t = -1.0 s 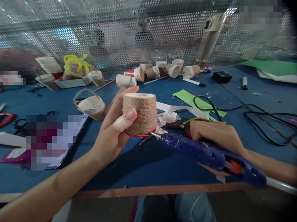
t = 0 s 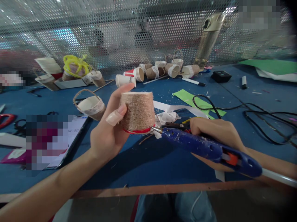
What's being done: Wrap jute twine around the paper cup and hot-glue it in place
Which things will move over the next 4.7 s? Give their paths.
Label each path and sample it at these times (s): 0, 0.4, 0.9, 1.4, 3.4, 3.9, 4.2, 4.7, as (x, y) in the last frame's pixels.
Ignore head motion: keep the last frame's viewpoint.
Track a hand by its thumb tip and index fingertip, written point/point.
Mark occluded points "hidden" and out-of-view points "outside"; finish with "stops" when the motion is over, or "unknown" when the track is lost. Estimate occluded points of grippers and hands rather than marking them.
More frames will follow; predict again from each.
twine-wrapped paper cup with red rim: (138, 112) (137, 114) (136, 115) (135, 115) (156, 122) (154, 120) (152, 120) (151, 120)
blue hot glue gun: (208, 149) (207, 152) (208, 149) (209, 148) (207, 145) (220, 146) (210, 146) (216, 140)
left hand: (123, 104)/(132, 87) (123, 103)/(133, 93) (121, 101)/(133, 91) (117, 100)/(132, 90) (145, 109)/(154, 108) (145, 110)/(149, 107) (146, 110)/(147, 108) (149, 110)/(144, 108)
right hand: (192, 146)/(204, 144) (190, 138)/(204, 146) (191, 142)/(206, 145) (192, 143)/(204, 144) (187, 137)/(193, 140) (189, 137)/(199, 143) (186, 141)/(193, 143) (186, 137)/(194, 139)

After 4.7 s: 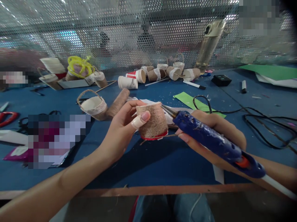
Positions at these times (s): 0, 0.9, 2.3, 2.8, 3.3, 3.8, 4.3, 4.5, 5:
twine-wrapped paper cup with red rim: (152, 121) (152, 122) (157, 124) (158, 125) (158, 124) (156, 126) (156, 126) stops
blue hot glue gun: (216, 142) (212, 121) (208, 122) (209, 123) (206, 122) (201, 125) (202, 125) (202, 125) (203, 127)
left hand: (151, 111)/(146, 110) (153, 116)/(146, 111) (153, 118)/(149, 113) (152, 120)/(149, 114) (151, 117)/(150, 113) (158, 124)/(154, 114) (155, 126)/(154, 113) (155, 130)/(153, 113) (151, 130)/(152, 111)
right hand: (186, 139)/(194, 140) (179, 128)/(187, 127) (177, 130)/(188, 127) (178, 130)/(185, 128) (176, 131)/(184, 128) (174, 136)/(183, 129) (177, 135)/(184, 128) (176, 137)/(184, 128) (177, 138)/(185, 129)

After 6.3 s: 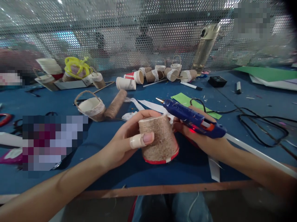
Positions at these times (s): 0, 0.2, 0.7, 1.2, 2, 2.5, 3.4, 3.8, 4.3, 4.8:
twine-wrapped paper cup with red rim: (158, 139) (161, 145) (173, 180) (190, 191) (174, 162) (167, 153) (141, 115) (136, 118) stops
blue hot glue gun: (193, 118) (190, 118) (183, 122) (189, 111) (265, 82) (286, 113) (214, 121) (212, 137) (210, 146) (205, 154)
spool of jute twine: (116, 104) (116, 104) (115, 104) (115, 108) (126, 124) (144, 111) hidden hidden hidden hidden
left hand: (152, 138)/(160, 120) (155, 149)/(164, 125) outside/(181, 150) outside/(202, 168) (169, 200)/(182, 141) (163, 174)/(173, 129) (129, 107)/(145, 91) (121, 103)/(142, 95) (121, 102)/(140, 96) (131, 106)/(137, 95)
right hand: (173, 129)/(177, 123) (172, 132)/(177, 125) (172, 134)/(168, 132) (178, 124)/(174, 131) (235, 88)/(241, 92) (263, 95)/(278, 97) (188, 124)/(200, 129) (187, 140)/(202, 143) (190, 141)/(203, 145) (192, 142)/(200, 148)

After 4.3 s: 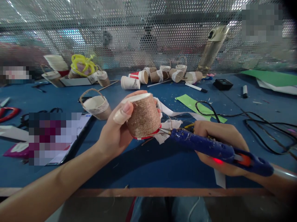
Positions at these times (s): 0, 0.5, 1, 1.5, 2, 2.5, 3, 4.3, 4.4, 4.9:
twine-wrapped paper cup with red rim: (143, 116) (144, 116) (142, 116) (141, 117) (141, 119) (141, 119) (141, 118) (151, 122) (152, 123) (155, 126)
blue hot glue gun: (217, 150) (212, 158) (210, 156) (212, 151) (213, 149) (215, 153) (215, 144) (223, 127) (224, 127) (217, 125)
left hand: (131, 101)/(147, 96) (140, 105)/(144, 95) (138, 103)/(144, 95) (128, 102)/(144, 99) (123, 98)/(145, 101) (126, 98)/(146, 99) (118, 93)/(143, 98) (148, 110)/(154, 103) (150, 111)/(155, 104) (149, 112)/(159, 105)
right hand: (195, 143)/(209, 149) (198, 145)/(207, 152) (197, 145)/(207, 151) (193, 151)/(208, 148) (195, 148)/(208, 149) (194, 152)/(210, 151) (194, 145)/(207, 149) (183, 138)/(192, 134) (184, 138)/(193, 134) (183, 138)/(191, 132)

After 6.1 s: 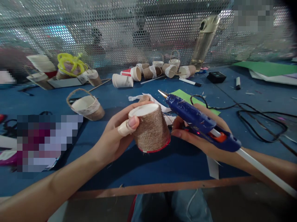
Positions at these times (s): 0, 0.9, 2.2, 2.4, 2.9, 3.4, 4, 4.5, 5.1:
twine-wrapped paper cup with red rim: (151, 128) (151, 127) (140, 125) (142, 126) (131, 122) (130, 121) (130, 122) (130, 122) (127, 121)
blue hot glue gun: (200, 122) (197, 122) (197, 125) (200, 133) (212, 145) (209, 148) (206, 150) (204, 154) (204, 148)
left hand: (135, 116)/(152, 107) (135, 115)/(152, 103) (131, 113)/(150, 104) (130, 117)/(148, 103) (116, 109)/(136, 98) (114, 110)/(132, 96) (116, 109)/(133, 95) (120, 111)/(135, 96) (112, 106)/(131, 99)
right hand: (172, 136)/(180, 127) (173, 139)/(181, 126) (171, 140)/(180, 132) (172, 144)/(184, 138) (187, 147)/(201, 149) (189, 142)/(202, 146) (190, 138)/(200, 148) (185, 146)/(199, 150) (187, 147)/(198, 146)

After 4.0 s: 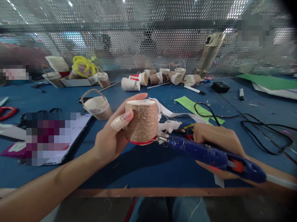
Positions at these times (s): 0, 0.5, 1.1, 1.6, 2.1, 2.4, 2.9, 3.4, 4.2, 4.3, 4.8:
twine-wrapped paper cup with red rim: (142, 122) (142, 123) (140, 121) (141, 121) (148, 121) (147, 119) (148, 120) (147, 120) (149, 122) stops
blue hot glue gun: (213, 156) (211, 159) (211, 153) (211, 155) (206, 129) (196, 122) (202, 132) (210, 131) (207, 123) (206, 123) (203, 120)
left hand: (132, 109)/(146, 98) (135, 112)/(146, 99) (130, 106)/(143, 101) (131, 105)/(144, 100) (137, 108)/(149, 102) (137, 108)/(146, 102) (140, 108)/(147, 101) (140, 109)/(146, 101) (144, 113)/(148, 102) (143, 114)/(148, 102) (144, 116)/(150, 102)
right hand: (196, 143)/(207, 153) (192, 151)/(206, 155) (193, 151)/(205, 151) (193, 150)/(205, 152) (177, 143)/(177, 127) (168, 142)/(172, 127) (174, 151)/(174, 140) (176, 146)/(179, 141) (176, 134)/(183, 133) (176, 135)/(185, 132) (176, 130)/(184, 129)

